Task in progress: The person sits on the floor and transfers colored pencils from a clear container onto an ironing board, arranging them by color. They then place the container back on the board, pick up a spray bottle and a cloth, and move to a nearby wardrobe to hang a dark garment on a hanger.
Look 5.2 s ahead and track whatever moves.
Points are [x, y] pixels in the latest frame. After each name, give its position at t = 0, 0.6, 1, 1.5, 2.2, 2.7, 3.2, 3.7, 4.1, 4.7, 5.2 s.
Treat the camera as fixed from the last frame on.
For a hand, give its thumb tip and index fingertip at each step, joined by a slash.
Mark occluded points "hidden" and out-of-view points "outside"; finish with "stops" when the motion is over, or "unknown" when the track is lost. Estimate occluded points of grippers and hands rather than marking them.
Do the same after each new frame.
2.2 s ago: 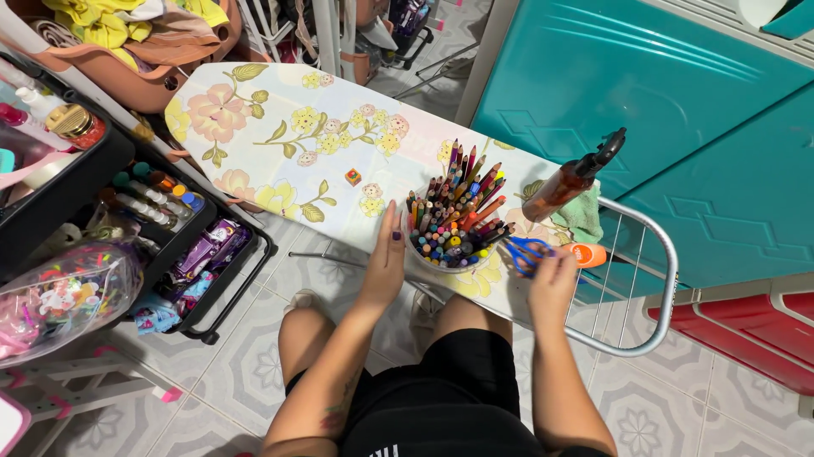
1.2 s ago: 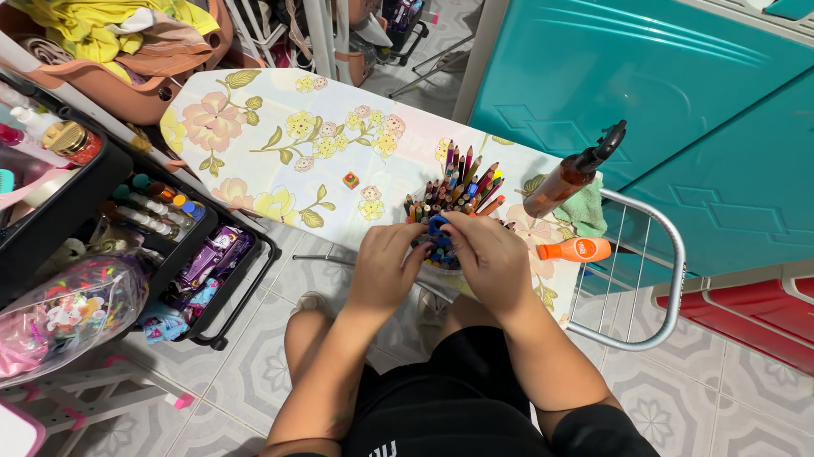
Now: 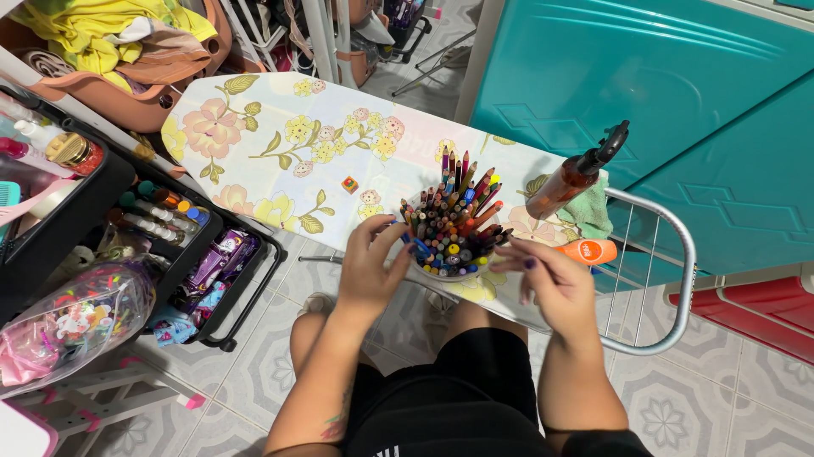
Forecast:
clear container of colored pencils: [450, 231] [450, 231] [433, 230] [431, 248] [421, 252] [430, 251] [429, 243] [449, 242] stops
small orange bottle: [585, 253] [585, 253] [585, 253] [585, 253] [585, 253] [585, 253] [585, 253] [585, 253] [585, 253] [585, 253] [548, 282]
left hand: [405, 248]/[404, 225] [385, 250]/[376, 219] [413, 275]/[384, 244] [383, 249]/[391, 228] [371, 242]/[371, 219] [399, 240]/[408, 215] [380, 255]/[385, 239] [392, 224]/[405, 213] [359, 191]/[357, 171] [417, 316]/[412, 316] [436, 322]/[444, 317]
right hand: [530, 262]/[515, 245] [516, 282]/[505, 263] [504, 287]/[495, 269] [467, 277]/[483, 242] [483, 256]/[486, 228] [461, 259]/[469, 203] [477, 246]/[466, 222] [500, 263]/[499, 238] [526, 273]/[521, 264] [513, 294]/[507, 276] [532, 283]/[532, 262]

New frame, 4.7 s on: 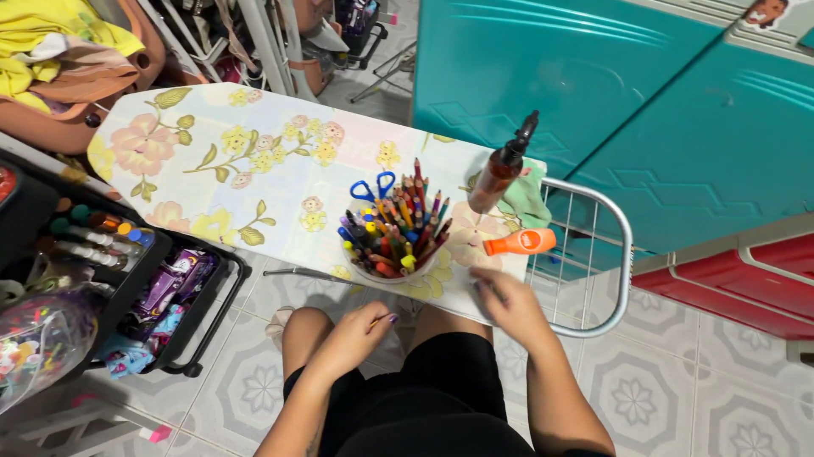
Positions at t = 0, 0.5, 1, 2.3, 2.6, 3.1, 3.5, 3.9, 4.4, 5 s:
clear container of colored pencils: [393, 237] [393, 237] [393, 237] [403, 241] [402, 247] [392, 270] [372, 274] [376, 280] [382, 280] [376, 278]
small orange bottle: [523, 242] [503, 268] [493, 265] [478, 263] [481, 265] [536, 204] [558, 178] [524, 203] [532, 201] hidden
brown spray bottle: [499, 175] [499, 175] [499, 175] [499, 175] [499, 175] [499, 175] [499, 175] [505, 182] [516, 180] [513, 212]
green and pink cloth: [527, 197] [527, 197] [527, 197] [527, 197] [527, 197] [524, 195] [554, 179] [531, 198] [537, 202] [528, 198]
left hand: [390, 319]/[385, 320] [409, 323]/[416, 317] [341, 218]/[334, 209] [357, 247]/[353, 228] [356, 243]/[350, 222] [352, 279]/[341, 247] [339, 283]/[325, 254] [346, 284]/[329, 252] [358, 281]/[339, 249] [355, 280]/[335, 249]
right hand: [481, 286]/[474, 269] [498, 273]/[496, 252] [490, 271]/[512, 240] [465, 268]/[470, 246] [472, 268]/[481, 244] [523, 196]/[541, 180] [511, 177]/[535, 148] [483, 203]/[511, 179] [487, 195]/[520, 175] [482, 203]/[513, 189]

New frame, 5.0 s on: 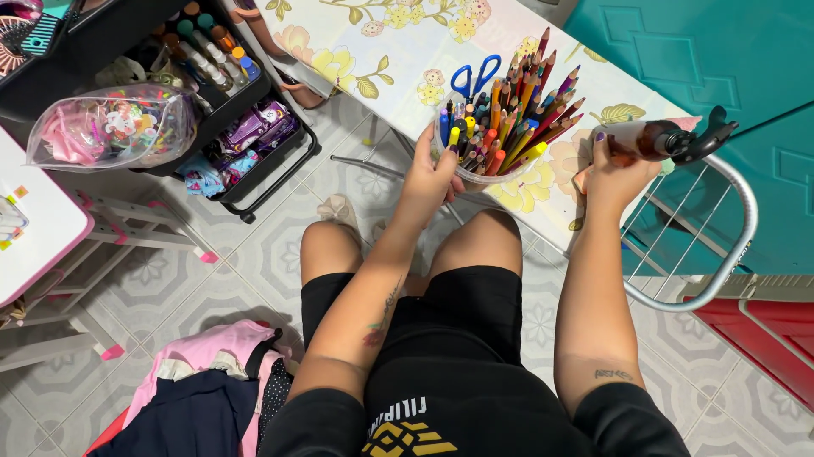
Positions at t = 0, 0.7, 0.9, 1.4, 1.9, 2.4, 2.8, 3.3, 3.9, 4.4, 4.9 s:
clear container of colored pencils: [497, 133] [498, 134] [498, 133] [498, 133] [497, 132] [496, 133] [496, 134] [492, 134] [487, 133] [475, 137] [488, 133]
right hand: [598, 139]/[641, 134] [599, 139]/[641, 135] [600, 137]/[640, 135] [599, 139]/[639, 131] [599, 139]/[639, 133] [598, 139]/[636, 136] [598, 140]/[637, 135] [596, 139]/[637, 134] [596, 138]/[632, 137] [590, 137]/[624, 134] [594, 141]/[641, 138]

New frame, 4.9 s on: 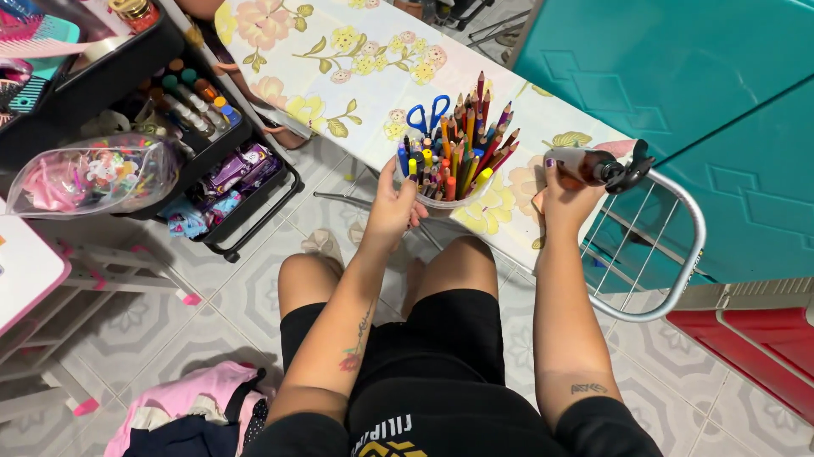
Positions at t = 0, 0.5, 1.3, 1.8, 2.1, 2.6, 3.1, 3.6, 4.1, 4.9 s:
clear container of colored pencils: [452, 161] [460, 163] [320, 221] [198, 272] [63, 302] outside outside outside outside outside
small orange pencil sharpener: hidden hidden hidden hidden hidden hidden hidden hidden [133, 201] [405, 163]
small orange bottle: hidden hidden hidden [395, 271] [315, 269] [248, 223] [251, 203] [262, 197] [292, 213] [530, 188]
brown spray bottle: [589, 166] [611, 168] [463, 224] [384, 214] [288, 221] [213, 177] [222, 163] [236, 155] [269, 171] [537, 135]
green and pink cloth: [618, 150] [631, 148] [441, 197] [351, 226] [263, 228] [188, 209] [193, 191] [207, 179] [229, 190] [496, 137]
left hand: [411, 180]/[400, 157] [419, 186]/[408, 157] [302, 260]/[293, 236] [217, 310]/[194, 292] [103, 339]/[66, 332] outside outside outside [76, 191]/[101, 169] [397, 151]/[404, 149]
right hand: [548, 163]/[588, 158] [561, 166]/[606, 160] [426, 255]/[433, 232] [358, 261]/[356, 238] [268, 268]/[261, 247] [195, 225]/[191, 208] [201, 203]/[204, 189] [215, 194]/[215, 181] [250, 214]/[236, 179] [502, 160]/[514, 124]

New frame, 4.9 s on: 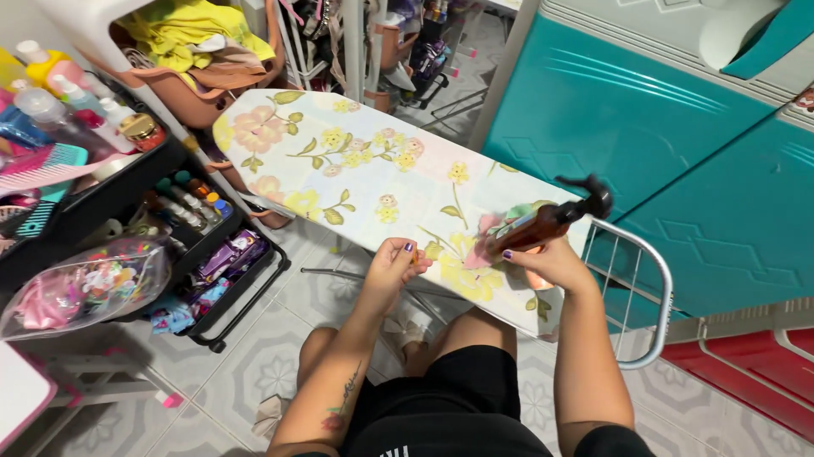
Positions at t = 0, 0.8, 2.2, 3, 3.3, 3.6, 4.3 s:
small orange pencil sharpener: [416, 258] hidden hidden [177, 442] [92, 443] outside outside
small orange bottle: [535, 278] [495, 290] [499, 255] stops
brown spray bottle: [534, 228] [491, 230] [452, 233] stops
green and pink cloth: [499, 231] [523, 240] [483, 265] stops
left hand: [408, 248]/[413, 244] [478, 272]/[469, 236] [368, 291]/[368, 285] [205, 411]/[215, 394] [142, 420]/[146, 403] [14, 418]/outside [237, 342]/[215, 336]
right hand: [509, 256]/[515, 222] [468, 268]/[481, 252] [544, 241]/[565, 220] [214, 436]/[186, 419] [140, 430]/[121, 416] [132, 406]/[105, 389] [292, 318]/[285, 310]

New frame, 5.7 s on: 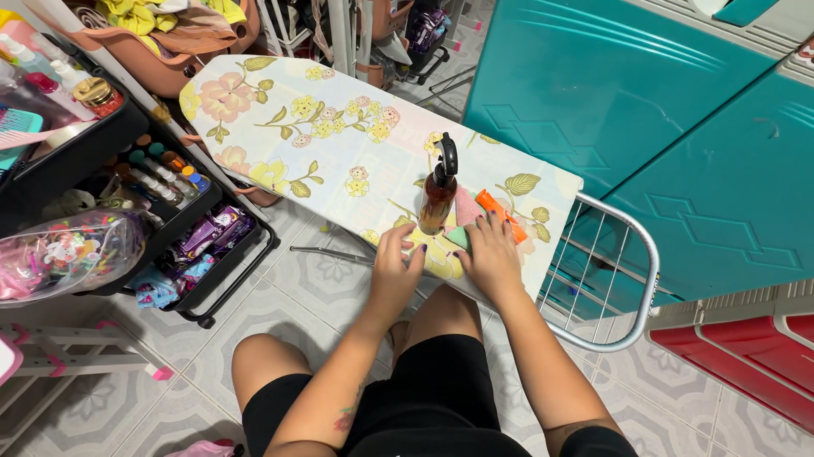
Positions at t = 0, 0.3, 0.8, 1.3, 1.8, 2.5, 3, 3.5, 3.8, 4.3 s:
brown spray bottle: [439, 194] [439, 194] [439, 194] [420, 254] [376, 360] [379, 366] [381, 368] [385, 345] [440, 287] [521, 178]
green and pink cloth: [466, 220] [480, 231] [384, 264] [309, 337] [287, 324] [286, 337] [290, 325] [325, 302] [348, 295] [343, 296]
left hand: [423, 248]/[413, 223] [441, 213]/[409, 171] [383, 261]/[385, 244] [301, 309]/[308, 299] [277, 315]/[268, 311] [262, 322]/[267, 289] [257, 313]/[264, 284] [284, 292]/[289, 268] [308, 281]/[305, 255] [307, 281]/[303, 255]
right hand: [461, 250]/[470, 230] [497, 228]/[499, 216] [457, 208]/[481, 176] [414, 250]/[411, 195] [353, 363]/[336, 329] [353, 364]/[340, 339] [355, 366]/[343, 342] [364, 350]/[362, 329] [424, 272]/[433, 239] [506, 144]/[544, 116]

